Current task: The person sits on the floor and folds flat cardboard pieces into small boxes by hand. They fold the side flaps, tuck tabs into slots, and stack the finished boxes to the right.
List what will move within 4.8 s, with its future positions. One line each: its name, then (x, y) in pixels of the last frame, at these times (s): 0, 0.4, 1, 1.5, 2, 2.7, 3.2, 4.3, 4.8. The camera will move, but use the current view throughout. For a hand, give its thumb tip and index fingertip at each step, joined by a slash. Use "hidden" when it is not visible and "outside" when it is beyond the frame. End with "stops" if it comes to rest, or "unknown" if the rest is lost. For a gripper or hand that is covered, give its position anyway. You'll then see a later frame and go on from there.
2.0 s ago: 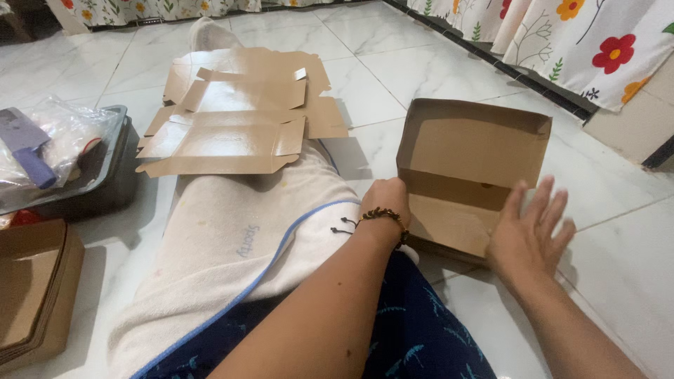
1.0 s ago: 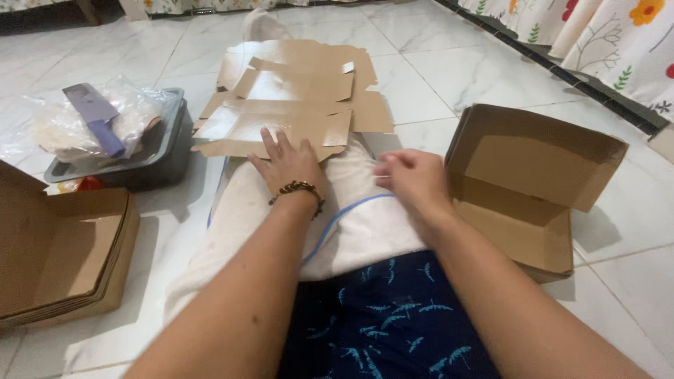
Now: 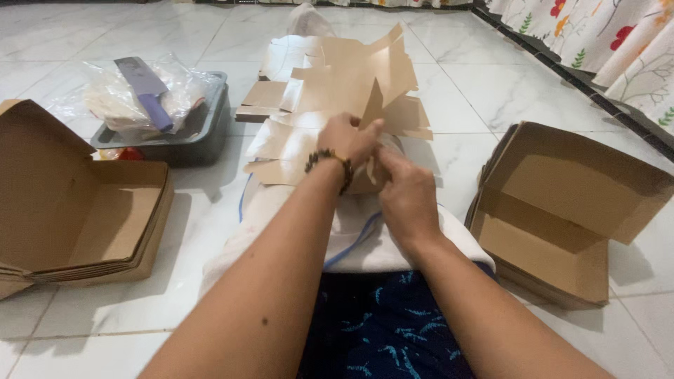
brown die-cut cardboard box blank: (342, 116) (342, 116) (332, 106) (339, 96) (369, 93) (348, 80) (345, 88) (357, 74) (370, 79)
left hand: (381, 120)/(358, 123) (346, 118)/(348, 114) (356, 148)/(357, 126) (371, 125)/(373, 121) (373, 144)/(364, 144) (371, 120)/(367, 127) (383, 127)/(380, 128) (376, 107)/(373, 111) (381, 112)/(381, 113)
right hand: (389, 167)/(369, 143) (391, 135)/(359, 140) (379, 144)/(378, 155) (384, 127)/(385, 135) (379, 149)/(393, 153) (404, 134)/(383, 175) (411, 129)/(392, 164) (400, 111)/(359, 118) (413, 107)/(371, 123)

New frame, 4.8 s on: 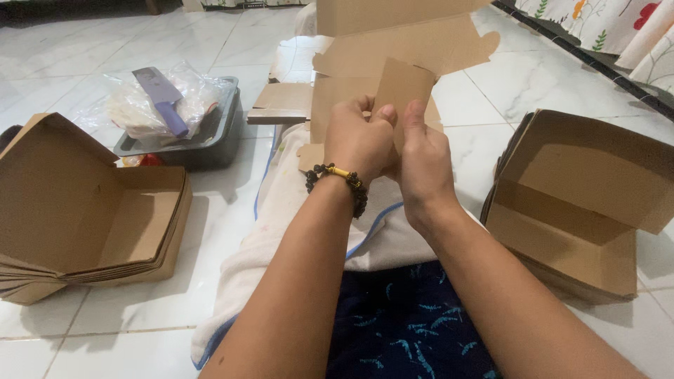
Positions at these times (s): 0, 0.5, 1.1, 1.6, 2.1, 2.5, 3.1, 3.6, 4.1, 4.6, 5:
brown die-cut cardboard box blank: (377, 76) (389, 99) (402, 125) (397, 119) (360, 117) (394, 133) (364, 126) (361, 127) (365, 121) (360, 108) (345, 111)
left hand: (389, 108)/(389, 110) (381, 116)/(376, 117) (395, 130)/(392, 129) (388, 123)/(390, 134) (357, 116)/(364, 120) (386, 145)/(383, 147) (369, 125)/(369, 123) (367, 127)/(360, 111) (373, 130)/(368, 112) (364, 108)/(367, 100) (353, 111)/(350, 108)
right hand: (421, 103)/(379, 119) (443, 91)/(464, 64) (440, 108)/(434, 80) (449, 107)/(439, 72) (391, 97)/(381, 97) (416, 121)/(439, 111) (416, 125)/(391, 96) (383, 119)/(383, 91) (389, 120)/(398, 94) (391, 107)/(401, 78) (376, 110)/(377, 135)

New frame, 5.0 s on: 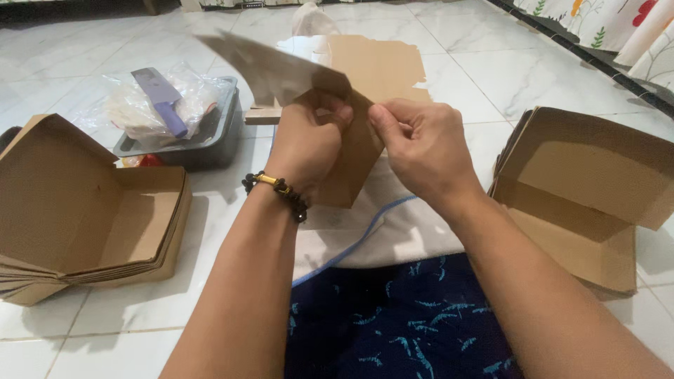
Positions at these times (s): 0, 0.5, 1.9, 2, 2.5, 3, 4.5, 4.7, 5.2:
brown die-cut cardboard box blank: (342, 111) (318, 105) (315, 100) (314, 101) (286, 107) (318, 40) (312, 116) (300, 131) (296, 122)
left hand: (351, 110)/(347, 107) (286, 60)/(313, 57) (283, 74)/(305, 70) (284, 76)/(299, 69) (260, 71)/(279, 56) (338, 138)/(292, 117) (341, 129)/(334, 111) (310, 126)/(300, 102) (300, 120)/(293, 99)
right hand: (373, 109)/(375, 133) (328, 93)/(349, 41) (346, 101)/(345, 90) (348, 109)/(345, 125) (340, 143)/(356, 94) (391, 38)/(373, 34) (357, 160)/(353, 111) (352, 154)/(341, 111) (342, 143)/(340, 141)

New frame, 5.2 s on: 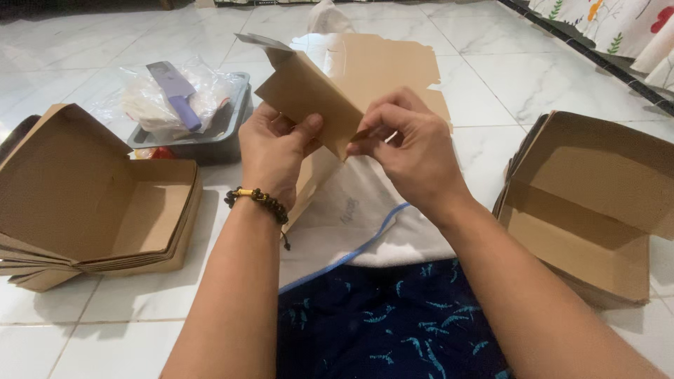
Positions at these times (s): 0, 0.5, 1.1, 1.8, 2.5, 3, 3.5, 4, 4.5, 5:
brown die-cut cardboard box blank: (314, 118) (351, 102) (364, 92) (349, 106) (351, 104) (306, 94) (329, 131) (336, 134) (345, 130) (346, 129)
left hand: (316, 117)/(310, 95) (364, 127)/(361, 92) (371, 112)/(362, 106) (346, 103)/(350, 106) (358, 100)/(357, 92) (330, 108)/(330, 71) (360, 146)/(355, 132) (360, 139)/(356, 138) (371, 130)/(363, 117) (362, 137)/(355, 134)
right hand: (360, 140)/(357, 138) (375, 118)/(394, 113) (386, 110)/(390, 106) (394, 108)/(379, 156) (400, 97)/(376, 136) (395, 100)/(376, 150) (402, 118)/(395, 122) (388, 133)/(392, 113) (389, 124)/(406, 100) (389, 113)/(393, 105)

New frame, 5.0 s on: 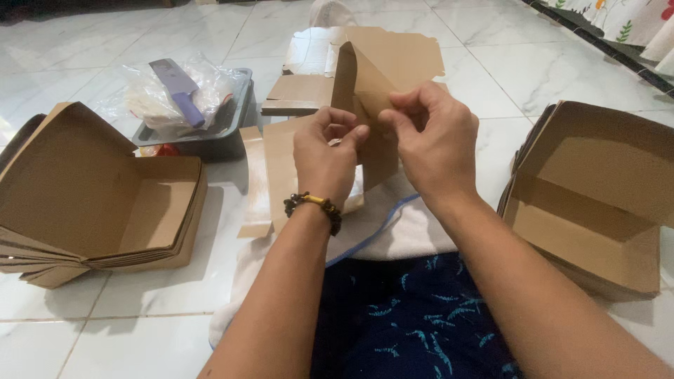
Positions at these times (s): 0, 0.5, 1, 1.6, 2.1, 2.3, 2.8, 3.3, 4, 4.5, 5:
brown die-cut cardboard box blank: (345, 124) (338, 140) (335, 141) (328, 134) (344, 127) (342, 125) (367, 116) (373, 107) (371, 117) (368, 127) (344, 133)
left hand: (362, 132)/(355, 130) (360, 132)/(358, 139) (363, 134)/(361, 141) (350, 126)/(347, 131) (316, 135)/(309, 131) (319, 138)/(326, 139) (384, 182)/(380, 152) (347, 155)/(345, 154) (412, 202)/(399, 191) (338, 166)/(344, 168) (419, 179)/(400, 178)
right hand: (389, 108)/(393, 99) (384, 127)/(383, 99) (376, 125)/(370, 119) (379, 132)/(373, 123) (421, 119)/(400, 138) (395, 131)/(389, 150) (349, 147)/(338, 131) (414, 149)/(411, 109) (411, 142)/(393, 120) (405, 174)/(400, 175) (416, 162)/(419, 149)

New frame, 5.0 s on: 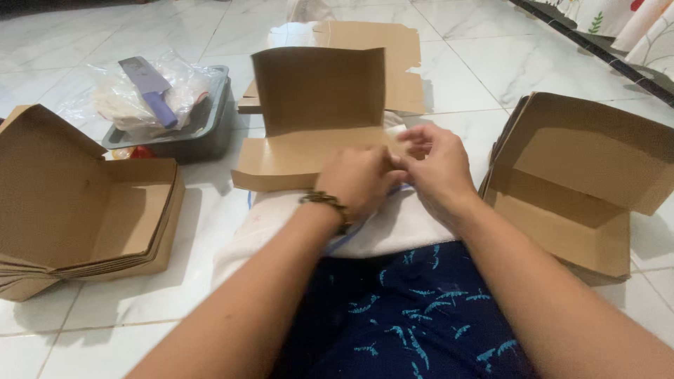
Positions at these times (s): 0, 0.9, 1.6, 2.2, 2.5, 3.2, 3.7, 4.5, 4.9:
brown die-cut cardboard box blank: (321, 128) (324, 131) (289, 96) (285, 92) (291, 93) (302, 89) (311, 98) (336, 116) (330, 109)
left hand: (397, 172)/(379, 172) (389, 170)/(386, 173) (389, 149)/(385, 154) (384, 153)/(382, 157) (380, 162)/(383, 166) (385, 161)/(386, 159) (385, 157)/(384, 163) (393, 150)/(386, 144) (313, 172)/(313, 161)
right hand: (393, 155)/(396, 141) (408, 169)/(411, 174) (397, 140)/(396, 145) (396, 149)/(392, 149) (400, 159)/(399, 158) (400, 169)/(400, 162) (405, 153)/(398, 149) (390, 137)/(379, 159) (438, 118)/(423, 131)

